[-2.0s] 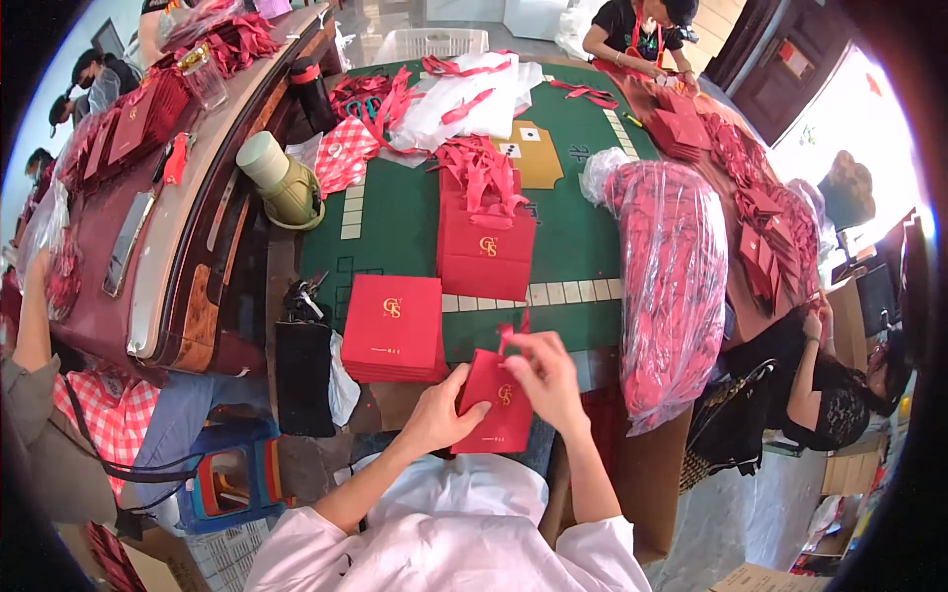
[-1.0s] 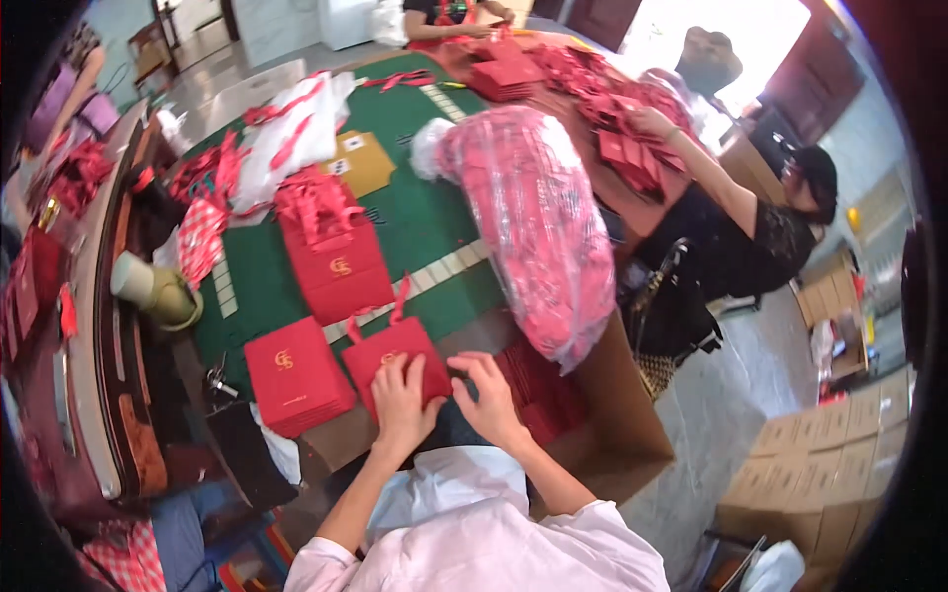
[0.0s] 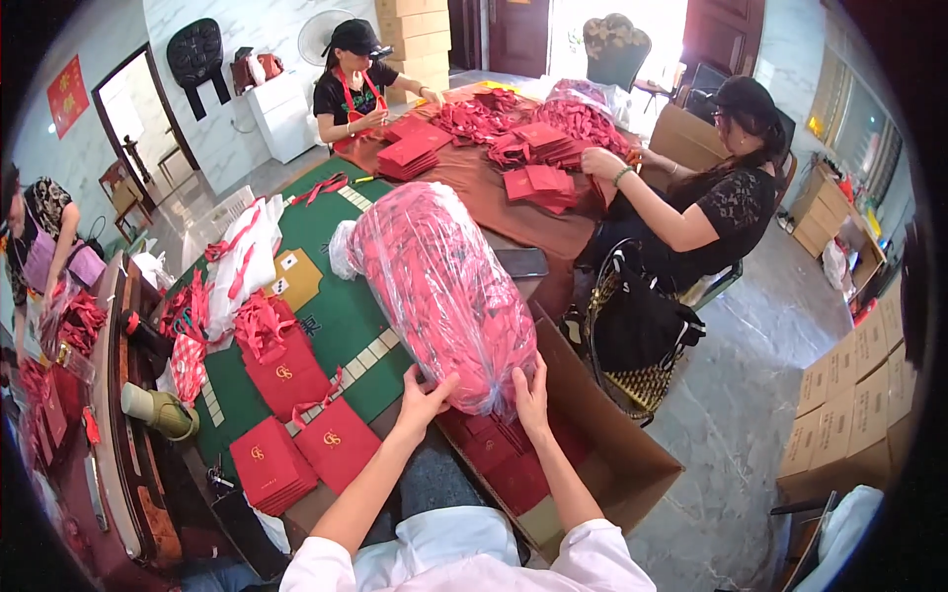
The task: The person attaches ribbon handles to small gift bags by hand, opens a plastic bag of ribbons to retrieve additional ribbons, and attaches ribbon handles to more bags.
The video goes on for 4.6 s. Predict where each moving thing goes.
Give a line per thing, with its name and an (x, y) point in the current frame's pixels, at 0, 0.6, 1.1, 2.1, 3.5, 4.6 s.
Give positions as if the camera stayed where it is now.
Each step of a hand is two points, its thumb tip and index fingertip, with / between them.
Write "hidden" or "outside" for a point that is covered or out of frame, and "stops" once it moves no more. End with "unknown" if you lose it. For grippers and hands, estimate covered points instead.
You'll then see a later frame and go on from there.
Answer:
clear plastic bag of red ribbons: (441, 293) (439, 292) (429, 288) (399, 300) stops
left hand: (455, 377)/(418, 364) (428, 343)/(412, 337) (391, 311)/(392, 311) (359, 313)/(364, 309) (425, 406)/(427, 395) (421, 399)/(421, 400)
right hand: (515, 370)/(532, 348) (505, 348)/(538, 328) (469, 342)/(504, 312) (454, 352)/(473, 338) (465, 395)/(463, 389) (437, 412)/(442, 408)

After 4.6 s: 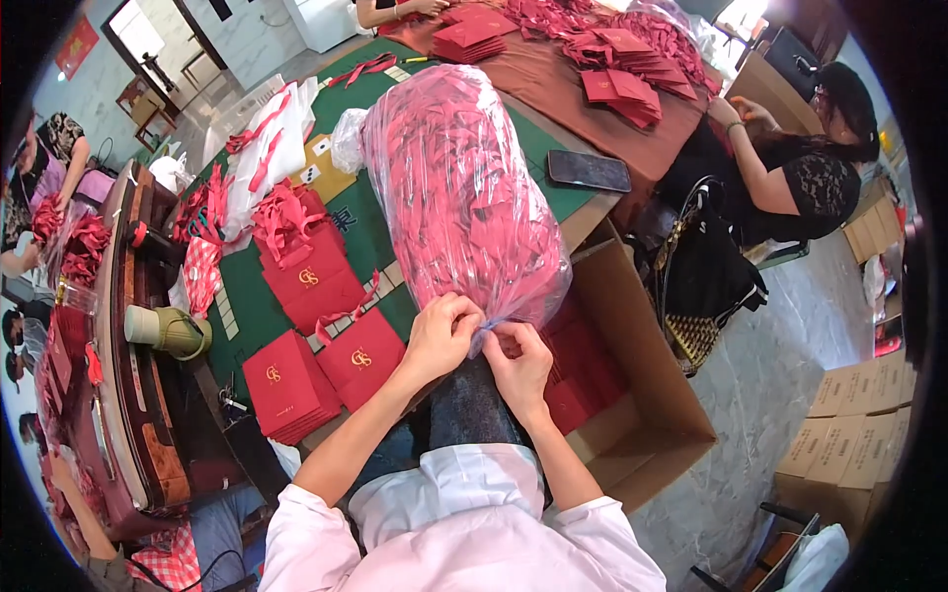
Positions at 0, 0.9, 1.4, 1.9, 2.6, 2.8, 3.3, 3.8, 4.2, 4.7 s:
left hand: (473, 318)/(473, 319) (482, 320)/(475, 314) (480, 313)/(473, 312) (491, 324)/(478, 320) (491, 317)/(478, 318) (492, 313)/(480, 315) (494, 316)/(481, 317) (494, 315)/(481, 316) (492, 319)/(479, 317) (478, 319)/(473, 312)
right hand: (489, 336)/(495, 331) (490, 336)/(498, 335) (483, 331)/(491, 331) (491, 341)/(498, 340) (486, 333)/(495, 336) (485, 341)/(497, 342) (488, 343)/(501, 346) (492, 347)/(496, 348) (488, 390)/(478, 378) (545, 307)/(544, 305)

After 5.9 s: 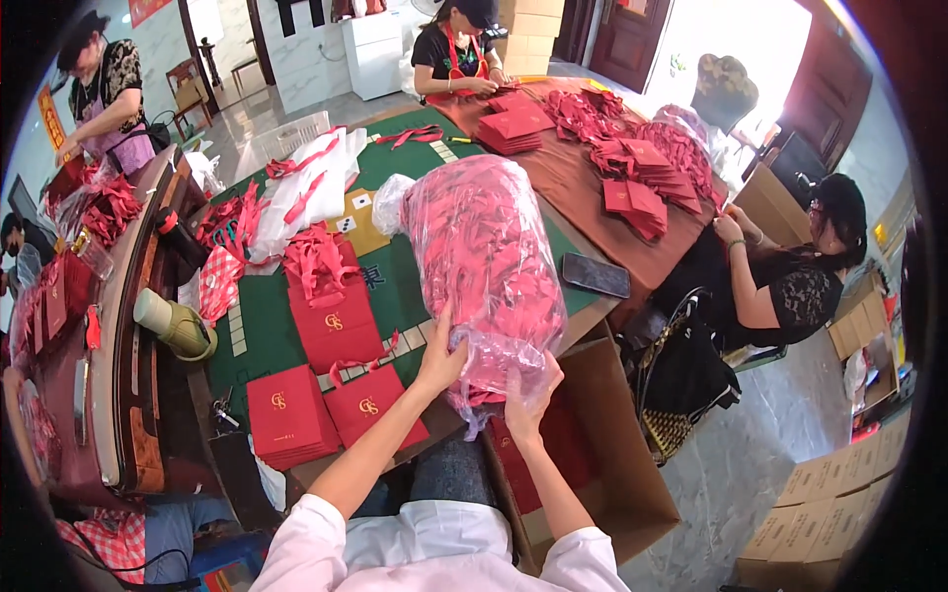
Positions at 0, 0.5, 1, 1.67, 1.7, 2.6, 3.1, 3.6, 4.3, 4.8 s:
red ribbon handle: hidden hidden hidden hidden hidden hidden hidden (524, 398) (493, 451) (446, 445)
left hand: (464, 344)/(447, 296) (468, 330)/(460, 285) (459, 329)/(449, 283) (448, 408)/(441, 366) (444, 408)/(437, 363) (453, 312)/(430, 267) (413, 326)/(422, 300) (400, 356)/(403, 328) (460, 378)/(471, 318) (379, 396)/(370, 372)
right hand: (509, 368)/(547, 349) (505, 363)/(539, 353) (524, 368)/(552, 346) (569, 379)/(569, 367) (569, 376)/(570, 361) (564, 357)/(573, 339) (562, 401)/(563, 394) (516, 411)/(514, 407) (453, 451)/(454, 443) (429, 438)/(434, 435)

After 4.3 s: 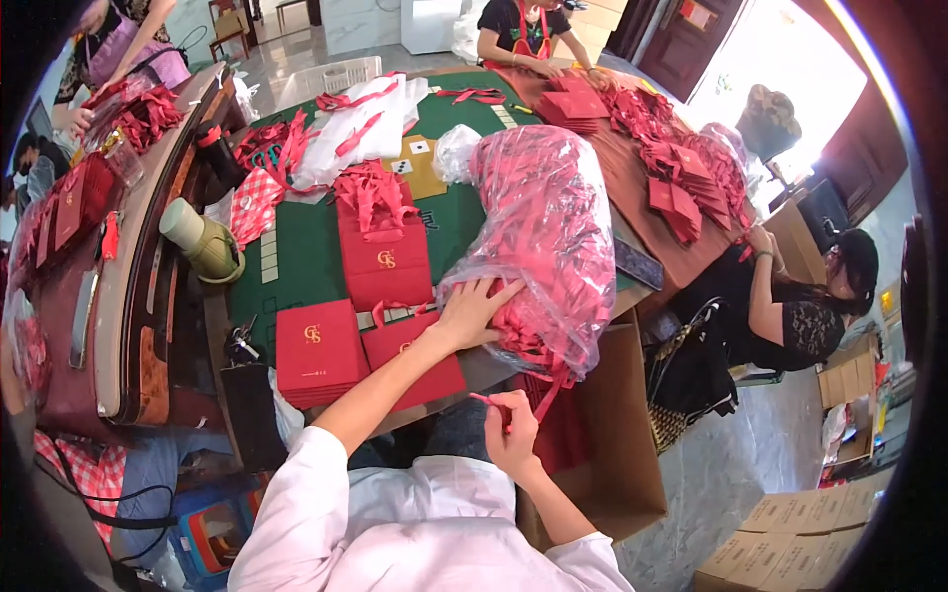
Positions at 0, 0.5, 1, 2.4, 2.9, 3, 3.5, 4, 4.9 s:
red gift bag with gold logo: (413, 361) (415, 361) (430, 400) (429, 415) (440, 412) (443, 416) (437, 420) (442, 411) (428, 389)
red ribbon handle: (530, 411) (481, 401) (474, 390) (459, 402) (456, 411) (456, 416) (453, 418) (455, 396) (473, 382)
left hand: (498, 337)/(521, 280) (416, 344)/(411, 318) (432, 387)/(429, 364) (437, 403)/(434, 391) (442, 411)/(444, 408) (445, 416)/(447, 413) (446, 424)/(446, 422) (442, 402)/(437, 397) (450, 434)/(452, 424)
right hand: (490, 407)/(494, 398) (465, 392)/(470, 389) (453, 376)/(458, 372) (453, 396)/(453, 385) (463, 400)/(455, 393) (462, 403)/(453, 397) (457, 398)/(456, 396) (481, 411)/(480, 404) (480, 365)/(481, 371)

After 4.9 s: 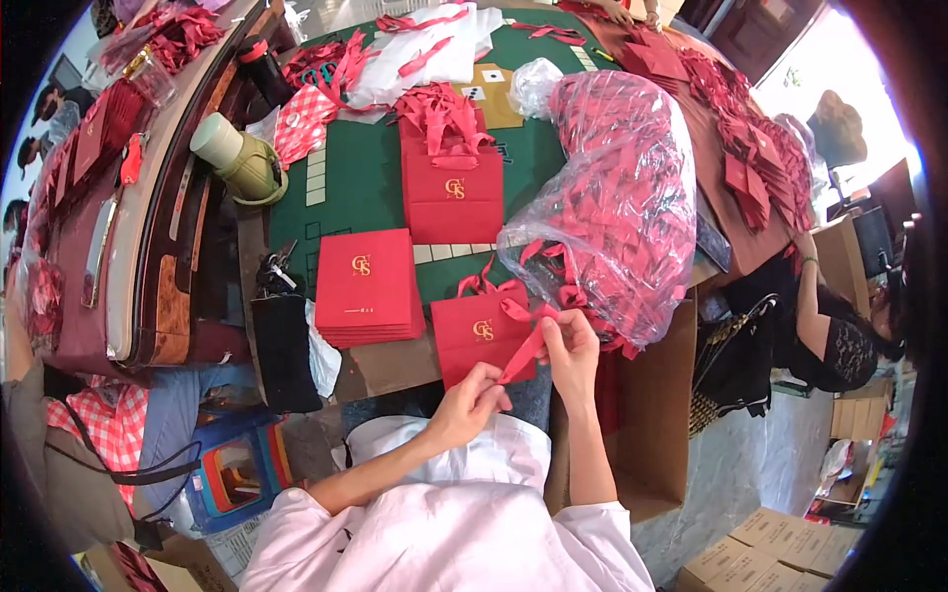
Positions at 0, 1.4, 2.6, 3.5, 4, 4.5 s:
red gift bag with gold logo: (483, 339) (483, 349) (480, 369) (488, 373) stops
red ribbon handle: (533, 337) (506, 315) (485, 349) (502, 324) (508, 318) (494, 320)
left hand: (499, 391)/(503, 380) (460, 327)/(463, 315) (470, 351)/(466, 339) (482, 335)/(469, 321) (483, 329)/(466, 327) (490, 334)/(483, 333)
right hand: (544, 321)/(544, 327) (479, 331)/(485, 331) (491, 341)/(492, 336) (522, 310)/(523, 308) (519, 322)/(526, 318) (501, 328)/(504, 321)

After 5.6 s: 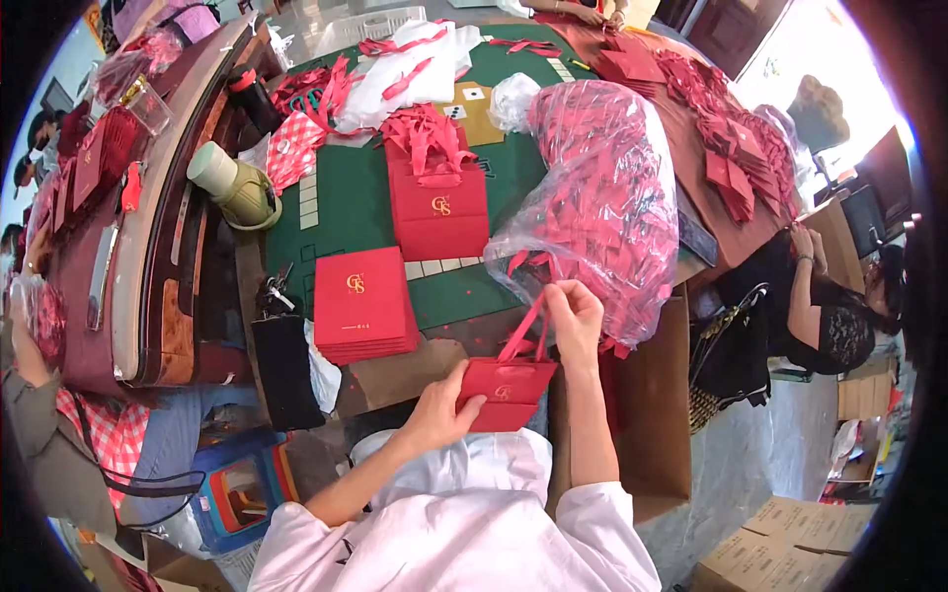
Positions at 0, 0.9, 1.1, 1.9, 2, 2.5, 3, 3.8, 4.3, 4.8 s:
red gift bag with gold logo: (504, 394) (428, 211) (448, 219) (450, 214) (446, 214) (438, 220) stops
red ribbon handle: (533, 314) (425, 149) (452, 165) (458, 160) (455, 160) (445, 164) stops
red gift bag with gold logo: (360, 296) (360, 296) (360, 296) (360, 296) (360, 296) (360, 296) (362, 303) (466, 376) (461, 373) (460, 369)
red ribbon handle: hidden hidden hidden (602, 345) (604, 344) (603, 345) (577, 358) (519, 369) (511, 369) (510, 374)
left hand: (482, 398)/(469, 359) (410, 196)/(394, 176) (418, 207)/(395, 186) (424, 199)/(401, 181) (422, 201)/(398, 183) (396, 214)/(373, 194) (395, 285)/(377, 255) (470, 348)/(474, 335) (473, 356)/(480, 344) (478, 356)/(483, 347)
right hand: (543, 288)/(541, 294) (544, 355)/(543, 348) (555, 359)/(553, 350) (591, 358)/(591, 350) (595, 359)/(593, 350) (594, 358)/(593, 347) (547, 374)/(549, 370) (495, 359)/(502, 356) stops

